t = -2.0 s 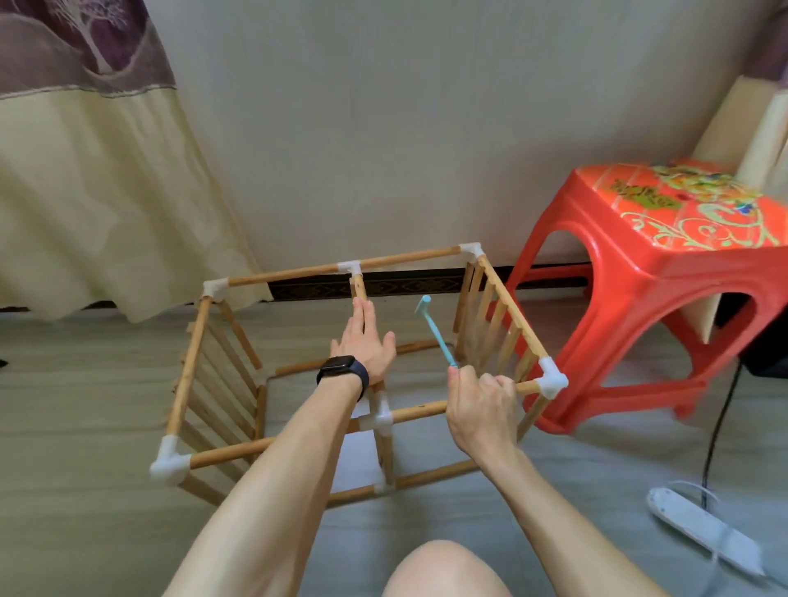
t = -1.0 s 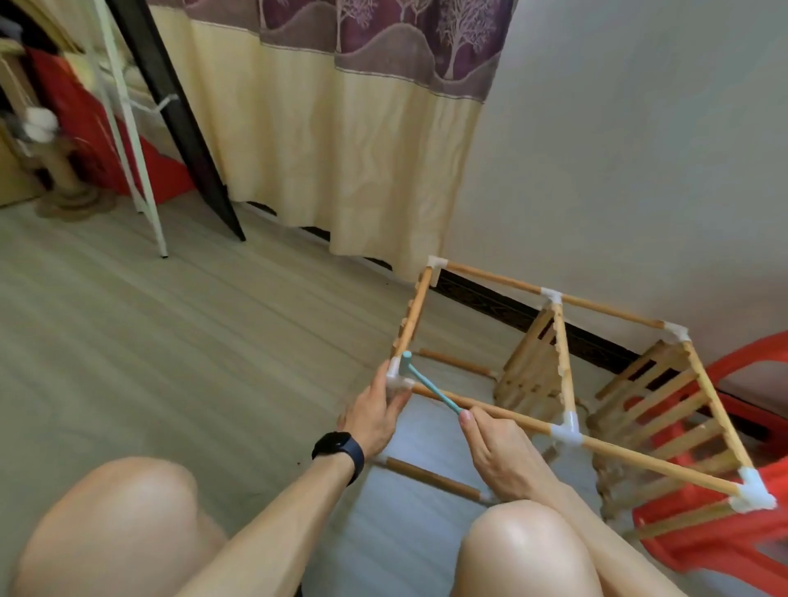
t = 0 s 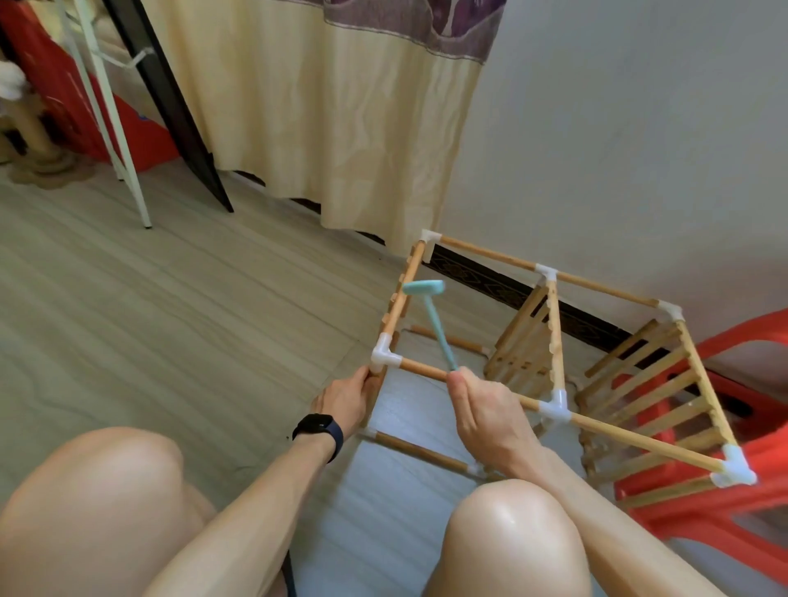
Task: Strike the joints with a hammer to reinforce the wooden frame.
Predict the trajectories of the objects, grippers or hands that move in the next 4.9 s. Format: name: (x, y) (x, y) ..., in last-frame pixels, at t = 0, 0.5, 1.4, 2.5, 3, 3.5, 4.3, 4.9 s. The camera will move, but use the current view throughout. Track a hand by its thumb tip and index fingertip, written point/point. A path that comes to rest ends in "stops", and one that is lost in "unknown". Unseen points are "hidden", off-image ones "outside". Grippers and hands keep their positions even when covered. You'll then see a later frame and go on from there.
small light-blue hammer: (438, 327) (479, 323) (443, 271) (443, 192) (461, 186) (507, 280) (581, 372) (643, 286)
wooden slatted rack with white joints: (536, 372) (536, 372) (536, 372) (536, 372) (536, 372) (536, 372) (544, 391) (519, 380)
left hand: (371, 372)/(374, 374) (347, 375)/(352, 355) (406, 329)/(396, 283) (406, 339)/(396, 285) (406, 345)/(397, 286) (403, 341)/(397, 281) (504, 424)/(477, 421) (507, 256)/(492, 254)
right hand: (445, 370)/(456, 403) (497, 355)/(498, 385) (463, 289)/(462, 316) (453, 226)/(447, 249) (453, 228)/(447, 248) (519, 310)/(509, 338) (584, 425)/(568, 439) (630, 337)/(595, 344)

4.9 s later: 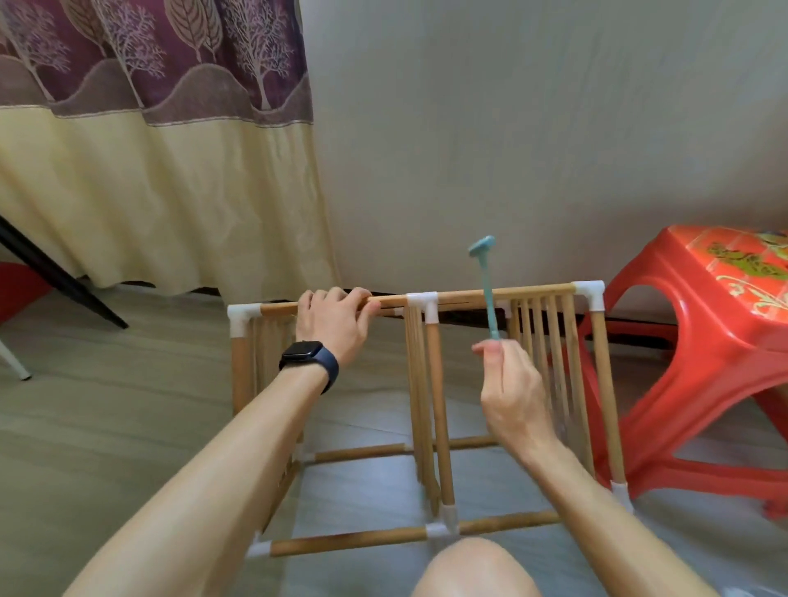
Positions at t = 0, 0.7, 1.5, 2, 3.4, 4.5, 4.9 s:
small light-blue hammer: (488, 291) (438, 371) (484, 361) (568, 420) (657, 401) (557, 388) (515, 318)
wooden slatted rack with white joints: (428, 412) (411, 358) (369, 396) stops
left hand: (373, 297)/(366, 298) (428, 426)/(423, 380) (410, 396)/(401, 363) (408, 413)/(402, 379) (406, 406)/(381, 374) (399, 423)/(381, 413) (400, 366)/(379, 327)
right hand: (492, 343)/(472, 357) (456, 407)/(456, 429) (507, 404)/(504, 441) (600, 464)/(594, 492) (624, 459)/(606, 484) (581, 415)/(573, 462) (528, 333)/(519, 370)

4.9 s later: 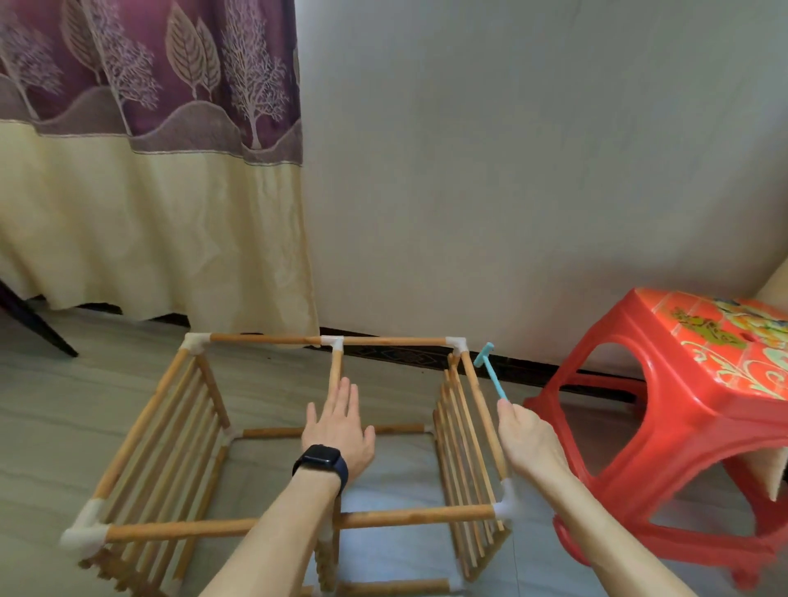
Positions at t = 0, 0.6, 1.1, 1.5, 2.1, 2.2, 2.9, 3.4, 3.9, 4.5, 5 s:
small light-blue hammer: (492, 374) (460, 341) (468, 337) (494, 357) (471, 371) (455, 394) (433, 411) (394, 465) (427, 409) (437, 413) (380, 434)
wooden slatted rack with white joints: (332, 462) (332, 462) (332, 462) (332, 462) (332, 462) (332, 462) (332, 462) (332, 462) (332, 462) (399, 451) (403, 436)
left hand: (374, 419)/(353, 375) (369, 428)/(339, 375) (368, 431)/(339, 375) (377, 425)/(346, 370) (378, 377)/(369, 349) (357, 403)/(351, 377) (332, 468)/(324, 427) (332, 474)/(323, 429) (336, 476)/(325, 443) (415, 498)/(409, 523) (280, 521)/(232, 493)
right hand: (505, 391)/(495, 429) (483, 354)/(481, 372) (490, 347)/(487, 369) (495, 384)/(486, 400) (486, 405)/(479, 443) (474, 437)/(475, 479) (459, 478)/(457, 517) (431, 485)/(442, 522) (450, 454)/(448, 483) (454, 468)/(455, 485) (409, 468)/(422, 508)

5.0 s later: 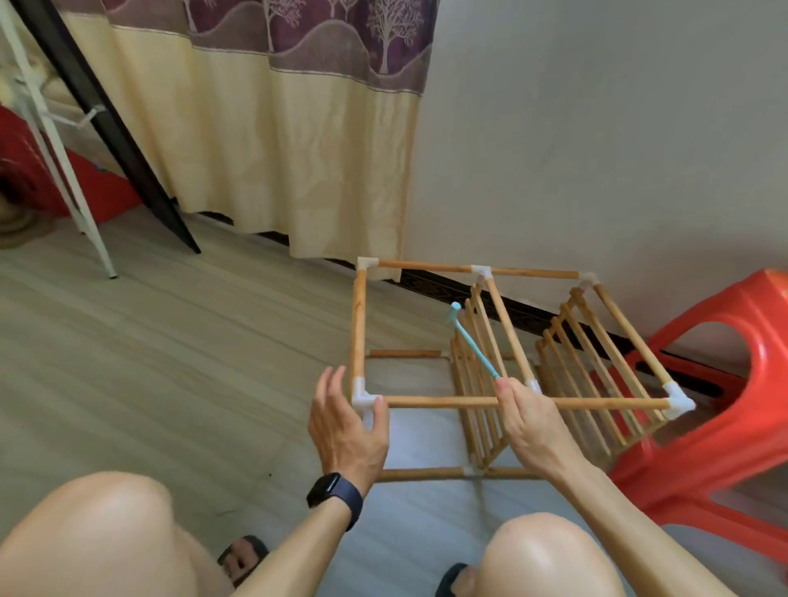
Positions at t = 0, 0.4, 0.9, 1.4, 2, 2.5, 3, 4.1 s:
small light-blue hammer: (475, 347) (398, 380) (383, 400) (403, 325) (388, 369) (392, 351) (389, 368) (413, 352)
left hand: (382, 395)/(345, 366) (362, 392)/(357, 371) (356, 380)/(356, 368) (358, 378)/(355, 363) (358, 380)/(354, 366) (356, 382)/(355, 359) (358, 381)/(355, 359) (351, 374)/(340, 317)
right hand: (498, 379)/(503, 414) (433, 400)/(452, 434) (411, 404)/(430, 434) (433, 362)/(434, 397) (416, 376)/(431, 415) (420, 381)/(434, 410) (423, 380)/(435, 406) (437, 369)/(440, 397)

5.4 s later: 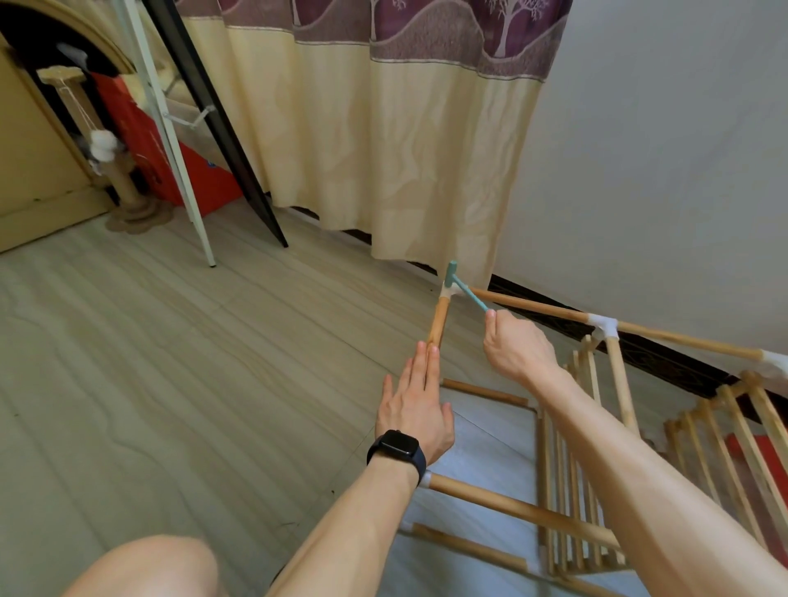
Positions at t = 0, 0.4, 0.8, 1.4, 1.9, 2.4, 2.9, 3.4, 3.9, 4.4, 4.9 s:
small light-blue hammer: (468, 291) (474, 286) (507, 237) (491, 244) (483, 282) (666, 439) (679, 385) (694, 392) (629, 409) (691, 419) outside
wooden slatted rack with white joints: (589, 458) (589, 458) (589, 458) (589, 458) (589, 458) (589, 458) (595, 455) (573, 434) (583, 375) (549, 400) (554, 387)
left hand: (447, 396)/(430, 338) (445, 402)/(431, 340) (442, 408)/(431, 338) (443, 412)/(433, 338) (438, 409)/(431, 336) (488, 402)/(479, 391) (554, 439)/(526, 427) (550, 301)/(549, 256) (567, 459)/(542, 453) (541, 415)/(518, 418) (615, 473)/(601, 397)
right hand: (491, 307)/(495, 324) (502, 301)/(498, 319) (499, 291)/(494, 312) (485, 293)/(480, 310) (502, 312)/(501, 339) (699, 505)/(681, 534) (715, 436)/(686, 460) (713, 460)/(674, 466) (657, 468)/(626, 476) (713, 481)/(680, 502) outside

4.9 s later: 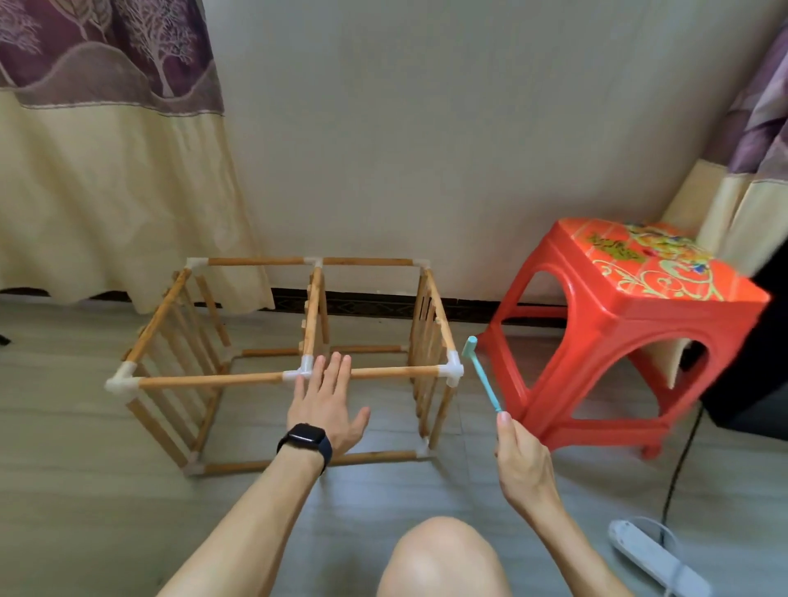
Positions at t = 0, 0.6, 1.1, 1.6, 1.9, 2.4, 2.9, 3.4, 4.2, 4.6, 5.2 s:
small light-blue hammer: (484, 378) (500, 359) (516, 358) (475, 328) (446, 272) (435, 263) (428, 267) (379, 302) (326, 206) (317, 275) (369, 320)
left hand: (368, 399)/(344, 350) (366, 408)/(347, 352) (362, 412)/(345, 354) (352, 369)/(331, 334) (339, 324)/(319, 292) (337, 330)/(314, 293) (336, 336)/(313, 294) (354, 360)/(330, 320) (315, 392)/(320, 358) (313, 395)/(320, 360) (316, 380)/(320, 349)
right hand: (504, 412)/(503, 451) (507, 402)/(496, 428) (510, 408)/(496, 435) (494, 354)/(489, 391) (466, 288)/(464, 315) (455, 265)/(449, 291) (448, 269)/(447, 296) (398, 320)/(395, 350) (327, 247)/(325, 273) (338, 279)/(344, 299) (389, 345)/(383, 383)

